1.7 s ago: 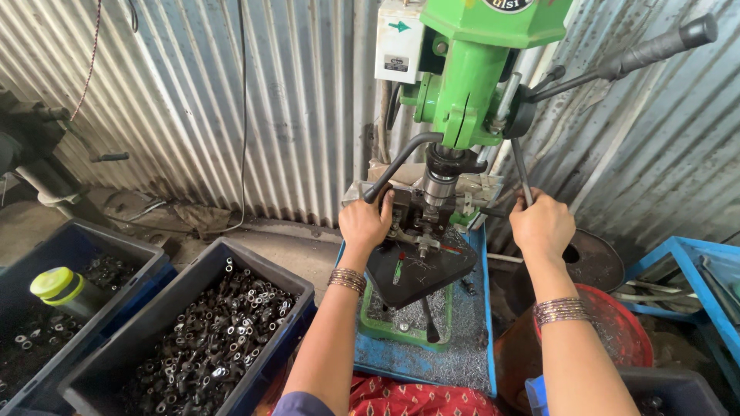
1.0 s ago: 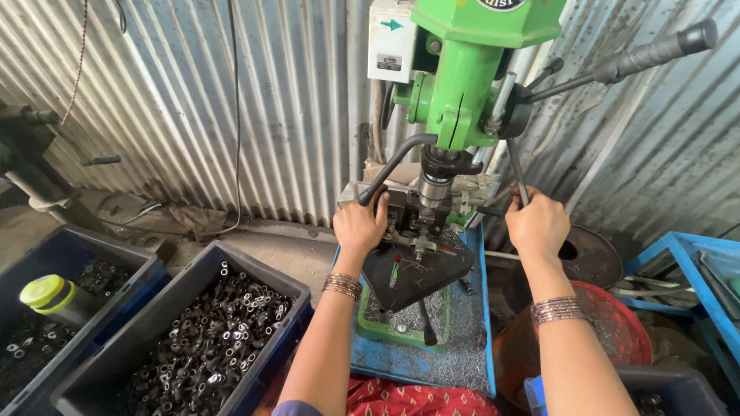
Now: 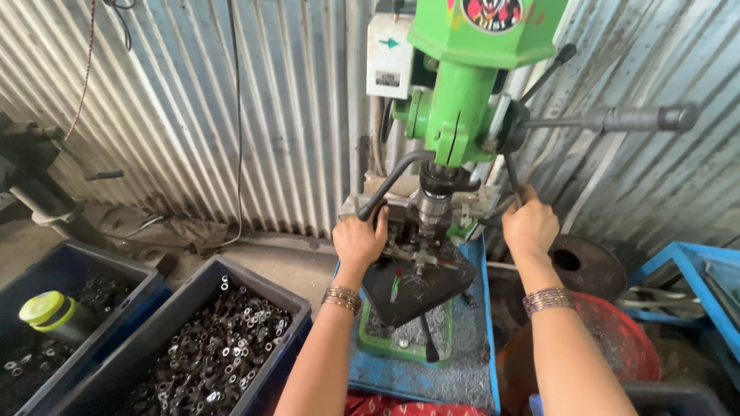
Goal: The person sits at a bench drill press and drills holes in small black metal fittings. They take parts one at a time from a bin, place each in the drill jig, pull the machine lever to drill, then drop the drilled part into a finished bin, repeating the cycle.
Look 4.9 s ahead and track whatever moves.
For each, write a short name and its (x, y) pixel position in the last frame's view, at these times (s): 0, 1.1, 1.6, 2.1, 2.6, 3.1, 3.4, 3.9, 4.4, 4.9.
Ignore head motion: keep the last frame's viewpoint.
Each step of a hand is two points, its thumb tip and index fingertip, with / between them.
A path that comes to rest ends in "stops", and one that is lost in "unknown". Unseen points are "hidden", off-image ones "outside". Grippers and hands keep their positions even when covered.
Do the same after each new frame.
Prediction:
metal toggle clamp: (402, 254) (376, 256) (376, 256) (376, 256) (376, 256) (376, 256) (376, 256) (376, 256) (376, 256) (387, 256)
small black metal fitting: (423, 244) (412, 230) hidden hidden hidden hidden hidden hidden hidden hidden
small black metal fitting: hidden hidden hidden hidden hidden hidden (403, 280) (413, 257) (418, 243) (422, 244)
left hand: (386, 210)/(381, 208) (409, 233)/(408, 228) (589, 361)/(588, 340) (391, 276)/(377, 257) (387, 280)/(380, 262) (409, 294)/(396, 283) (428, 291)/(412, 275) (425, 247)/(424, 245) (419, 239)/(413, 243) (367, 218)/(358, 210)
right hand: (514, 201)/(521, 191) (566, 108)/(597, 100) (583, 87)/(609, 75) (583, 84)/(614, 69) (584, 78)/(615, 73) (587, 78)/(615, 71) (586, 78)/(618, 70) (588, 78)/(617, 70) stops

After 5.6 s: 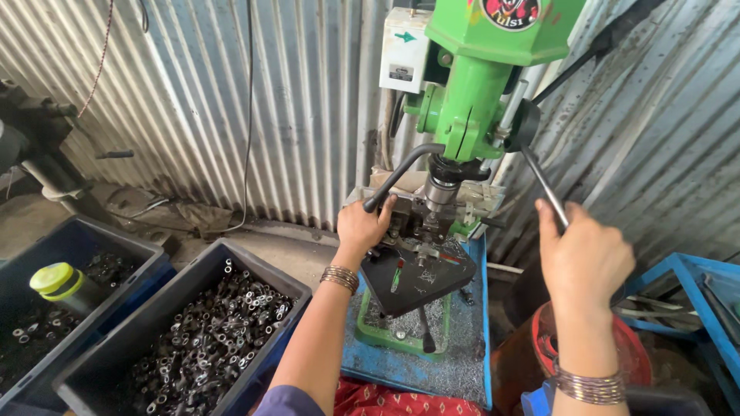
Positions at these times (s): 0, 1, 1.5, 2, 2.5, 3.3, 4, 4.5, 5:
right hand: (544, 202)/(566, 215) (522, 210)/(525, 231) (525, 213)/(530, 227) (525, 211)/(528, 223) (522, 210)/(524, 224) (521, 209)/(517, 229) (522, 210)/(522, 224) (521, 208)/(523, 222) (516, 197)/(518, 208)

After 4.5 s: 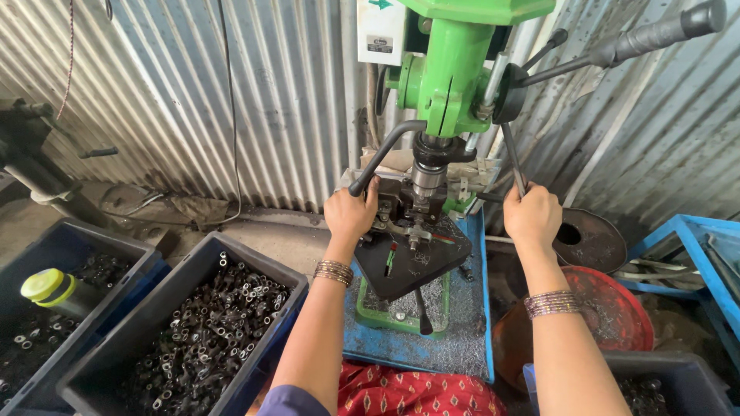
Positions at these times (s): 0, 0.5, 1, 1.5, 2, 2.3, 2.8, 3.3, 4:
metal toggle clamp: (395, 230) (395, 229) (380, 229) (367, 234) stops
small black metal fitting: hidden hidden hidden hidden hidden hidden (340, 252) (404, 300) (406, 228)
left hand: (378, 179)/(362, 201) (376, 177)/(364, 194) (364, 188)/(349, 182) (398, 221)/(410, 221) (522, 309)/(523, 283) (423, 275)/(402, 253) (350, 253)/(341, 243) (417, 298)/(422, 300) (399, 237)/(413, 228)
right hand: (516, 180)/(518, 193) (511, 169)/(513, 180) (531, 169)/(556, 191) (559, 48)/(597, 42) (569, 26)/(619, 17) (567, 29)/(611, 22) (569, 31)/(607, 25) (572, 40)/(606, 31) (584, 33)/(621, 22)

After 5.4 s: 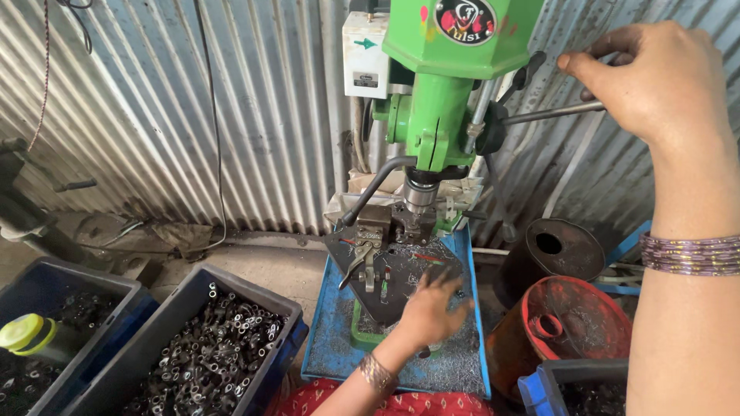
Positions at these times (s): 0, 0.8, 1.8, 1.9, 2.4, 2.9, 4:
metal toggle clamp: (364, 260) (391, 254) stops
left hand: (472, 304)/(461, 276) (381, 218)/(368, 202) (382, 213)/(366, 216) (382, 213)/(365, 219) (380, 212)/(367, 215) (379, 210)/(365, 219) (377, 210)/(363, 220)
right hand: (565, 63)/(601, 58) (556, 111)/(584, 105) (517, 212)/(538, 239) (511, 212)/(530, 238) (508, 209)/(522, 232) stops

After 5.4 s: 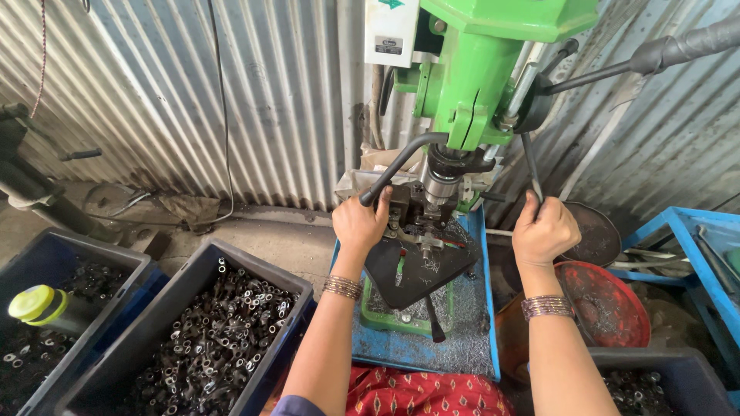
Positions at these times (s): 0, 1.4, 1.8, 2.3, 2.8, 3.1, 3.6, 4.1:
metal toggle clamp: (408, 237) (409, 238) (407, 236) (383, 242) stops
small black metal fitting: (430, 226) (430, 226) (430, 226) (430, 226) (418, 213) hidden hidden hidden
left hand: (391, 188)/(378, 196) (389, 188)/(379, 197) (383, 188)/(364, 169) (415, 260)/(405, 244) (415, 216)/(410, 213) (473, 255)/(492, 262) (472, 292)/(433, 256) (465, 254)/(428, 232)
right hand: (529, 188)/(541, 211) (522, 177)/(534, 189) (538, 199)/(554, 222) (604, 117)/(673, 79) (628, 54)/(708, 1) (640, 58)/(681, 13) (641, 28)/(666, 16) (642, 10)/(678, 19)

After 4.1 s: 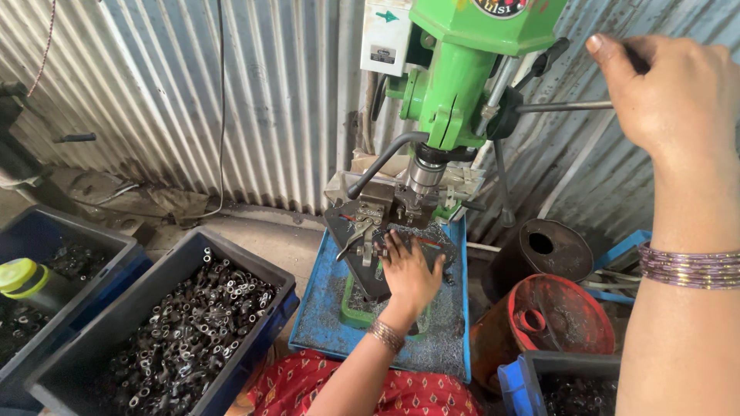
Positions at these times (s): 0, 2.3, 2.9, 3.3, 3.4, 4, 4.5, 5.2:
handful of small black metal fittings: hidden (191, 329) (191, 329) (198, 330) (196, 331) (198, 314) (200, 320) (203, 317)
left hand: (441, 258)/(408, 235) (281, 381)/(283, 360) (251, 325)/(199, 299) (245, 338)/(203, 307) (243, 336)/(205, 307) (243, 341)/(226, 287) (242, 337)/(225, 292) (240, 340)/(235, 292)
right hand: (594, 41)/(625, 52) (572, 307)/(562, 290) (467, 359)/(455, 355) (459, 359)/(464, 350) (439, 374)/(457, 358) (455, 353)/(484, 340) (440, 359)/(488, 330) (432, 359)/(455, 331)

